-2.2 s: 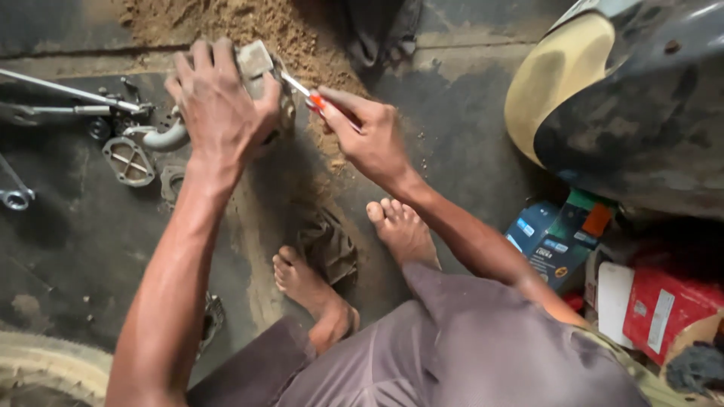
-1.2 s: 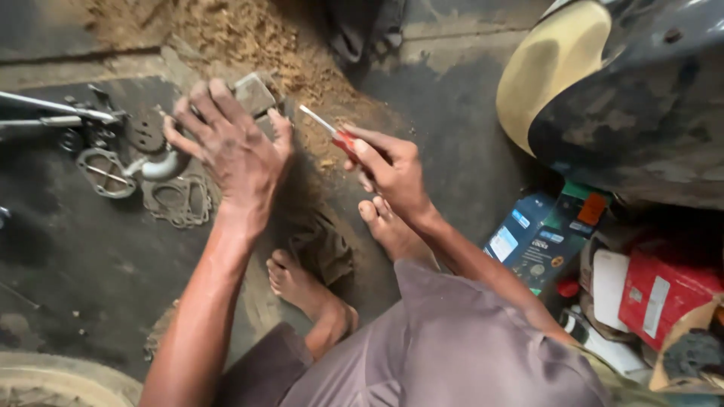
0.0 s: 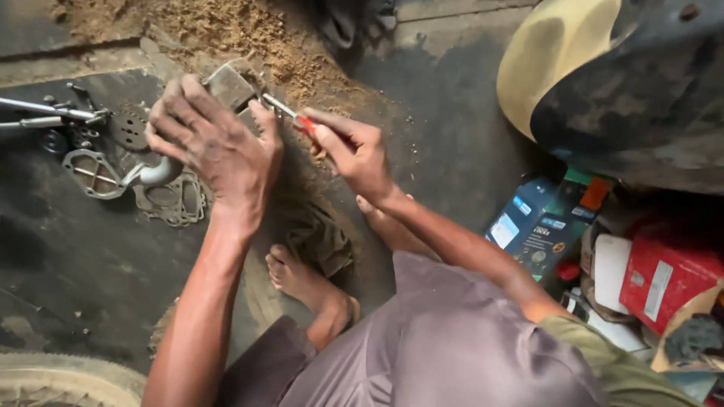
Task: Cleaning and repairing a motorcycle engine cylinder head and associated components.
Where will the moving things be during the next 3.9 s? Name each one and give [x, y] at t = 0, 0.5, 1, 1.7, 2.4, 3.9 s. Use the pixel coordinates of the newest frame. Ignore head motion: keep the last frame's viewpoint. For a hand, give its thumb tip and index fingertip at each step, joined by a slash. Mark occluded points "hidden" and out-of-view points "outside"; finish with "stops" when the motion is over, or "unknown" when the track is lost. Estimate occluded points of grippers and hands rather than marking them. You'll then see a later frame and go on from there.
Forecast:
red-handled screwdriver: [304, 123] [295, 113] [305, 117] [299, 114] [284, 85] [302, 119]
left hand: [247, 119]/[191, 84] [249, 116]/[192, 86] [250, 115]/[196, 86] [248, 121]/[196, 89] [267, 128]/[216, 92] [260, 123]/[202, 92]
right hand: [324, 132]/[311, 114] [309, 124]/[300, 101] [331, 112]/[309, 112] [317, 124]/[305, 100] [303, 94]/[290, 66] [314, 120]/[304, 95]

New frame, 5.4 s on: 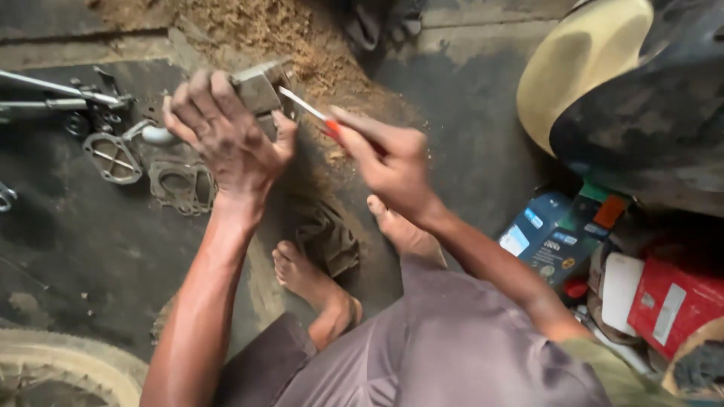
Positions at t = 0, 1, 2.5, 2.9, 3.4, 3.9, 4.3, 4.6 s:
red-handled screwdriver: [333, 127] [306, 103] [308, 90] [326, 103] [307, 90] [305, 88] [310, 82] [306, 81]
left hand: [280, 112]/[222, 71] [268, 110]/[216, 75] [275, 105]/[215, 74] [267, 104]/[212, 69] [273, 106]/[213, 77] stops
right hand: [341, 122]/[333, 95] [326, 112]/[319, 85] [330, 96]/[319, 72] [336, 110]/[324, 88] [328, 96]/[319, 71] [320, 87]/[312, 64] [329, 90]/[321, 68] [326, 85]/[315, 65]

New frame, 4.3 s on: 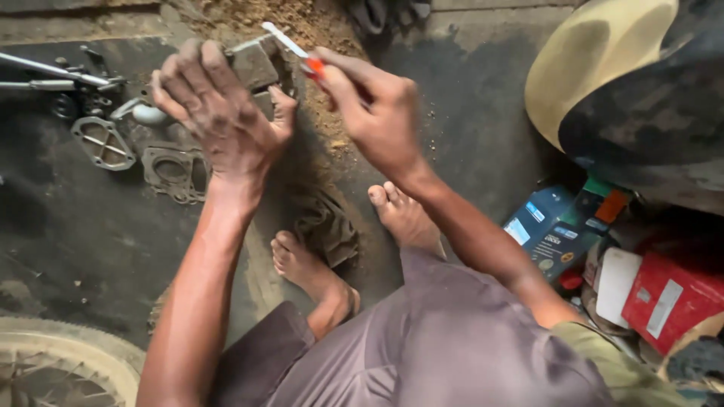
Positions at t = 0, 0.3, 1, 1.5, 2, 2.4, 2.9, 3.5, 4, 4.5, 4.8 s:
red-handled screwdriver: [315, 67] [311, 65] [326, 93] [320, 88] [315, 86] [350, 106] [325, 111] [331, 106] [320, 74] [327, 93] [325, 88]
right hand: [335, 76]/[327, 52] [332, 71]/[321, 48] [339, 93]/[325, 75] [339, 90]/[324, 74] [329, 90]/[320, 68] [360, 109]/[355, 82] [335, 111]/[330, 79] [343, 109]/[339, 83] [332, 85]/[328, 56] [337, 98]/[333, 70] [336, 96]/[332, 67]

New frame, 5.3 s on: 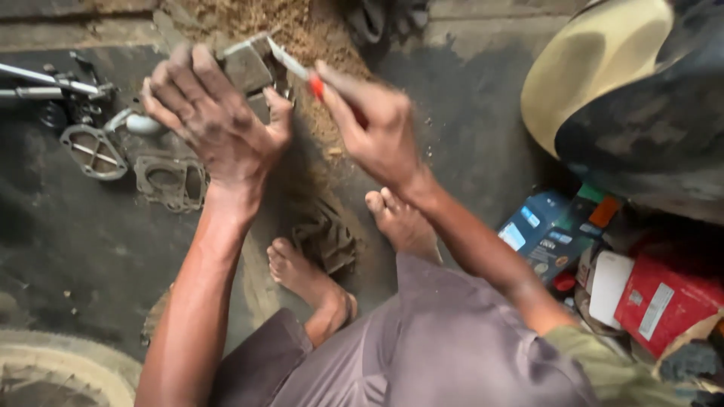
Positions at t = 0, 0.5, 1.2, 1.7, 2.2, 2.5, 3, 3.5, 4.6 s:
red-handled screwdriver: [316, 84] [342, 96] [326, 72] [323, 74] [334, 102] [332, 86] [354, 123] [330, 115] [321, 94]
dirty cylinder head with intake pipe: [233, 90] [235, 91] [235, 88] [235, 89] [234, 89] [236, 91] [233, 92] [232, 78] [238, 69]
left hand: [262, 91]/[200, 51] [264, 97]/[203, 55] [267, 93]/[208, 49] [262, 89]/[208, 48] [266, 90]/[206, 49] [277, 89]/[205, 47] [264, 85]/[203, 36] [266, 87]/[200, 40] [250, 70]/[186, 26]
right hand: [328, 95]/[323, 63] [355, 111]/[349, 82] [343, 86]/[326, 55] [338, 91]/[323, 58] [347, 119]/[338, 88] [348, 101]/[332, 64] [370, 122]/[355, 108] [339, 126]/[334, 94] [338, 90]/[316, 76]

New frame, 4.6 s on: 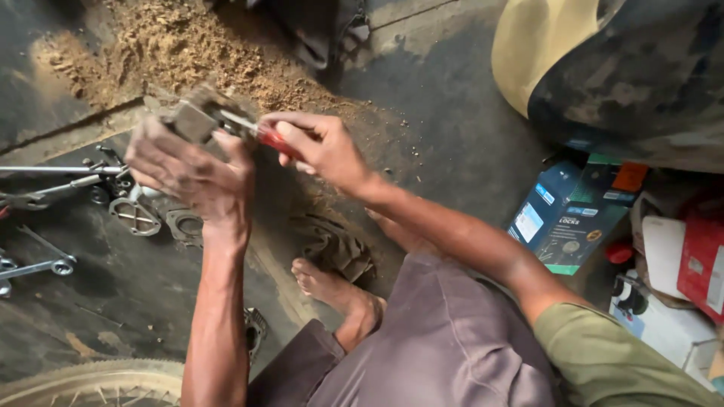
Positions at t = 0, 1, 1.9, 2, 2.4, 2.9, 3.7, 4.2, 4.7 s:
red-handled screwdriver: [269, 137] [255, 121] [310, 104] [300, 118] [290, 115] [278, 114] [253, 94] [279, 123] [282, 134]
dirty cylinder head with intake pipe: [201, 138] [194, 141] [199, 129] [202, 141] [196, 129] [198, 121] [202, 129] stops
left hand: [211, 136]/[152, 121] [220, 127]/[152, 116] [227, 129]/[155, 111] [223, 132]/[155, 110] [220, 123]/[155, 108] [223, 117]/[157, 99] [247, 126]/[177, 107] [224, 126]/[163, 105] [232, 129]/[165, 103]
right hand: [280, 130]/[263, 123] [265, 135]/[253, 97] [317, 124]/[305, 91] [307, 130]/[294, 98] [302, 130]/[286, 100] [285, 130]/[278, 93] [265, 112]/[257, 79] [288, 144]/[281, 108] [290, 148]/[283, 112]

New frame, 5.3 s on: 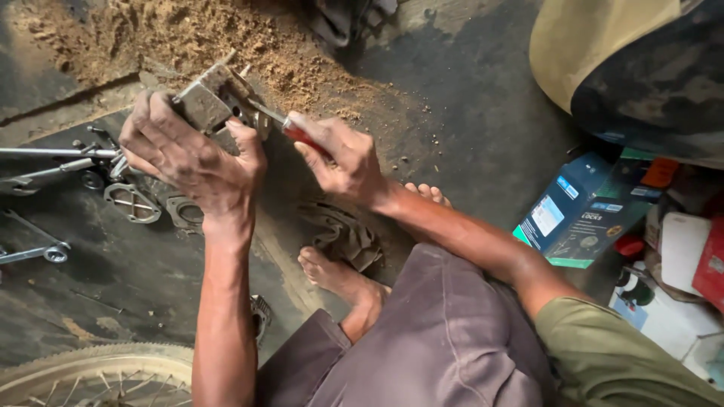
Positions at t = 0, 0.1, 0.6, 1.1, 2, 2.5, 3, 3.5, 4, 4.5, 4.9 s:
red-handled screwdriver: [292, 128] [296, 126] [290, 103] [298, 83] [303, 105] [299, 113] [282, 93] [319, 130] [408, 130] [412, 156] [392, 125]
dirty cylinder head with intake pipe: [205, 120] [206, 120] [207, 116] [208, 118] [202, 129] [203, 117] [204, 116] [210, 125] [221, 121] [284, 126] [282, 104]
left hand: [232, 118]/[163, 92] [231, 118]/[166, 94] [234, 117]/[167, 94] [239, 117]/[172, 92] [245, 121]/[167, 90] [246, 119]/[170, 92] [240, 114]/[166, 89] [234, 122]/[167, 84] [270, 126]/[198, 70] [306, 160]/[247, 59] [280, 100]/[235, 33]
right hand: [302, 144]/[299, 112] [303, 141]/[302, 109] [300, 118]/[293, 79] [304, 102]/[295, 62] [310, 121]/[303, 84] [305, 124]/[301, 92] [282, 108]/[276, 67] [322, 143]/[317, 108] [409, 145]/[414, 114] [416, 170]/[419, 137] [396, 141]/[395, 107]

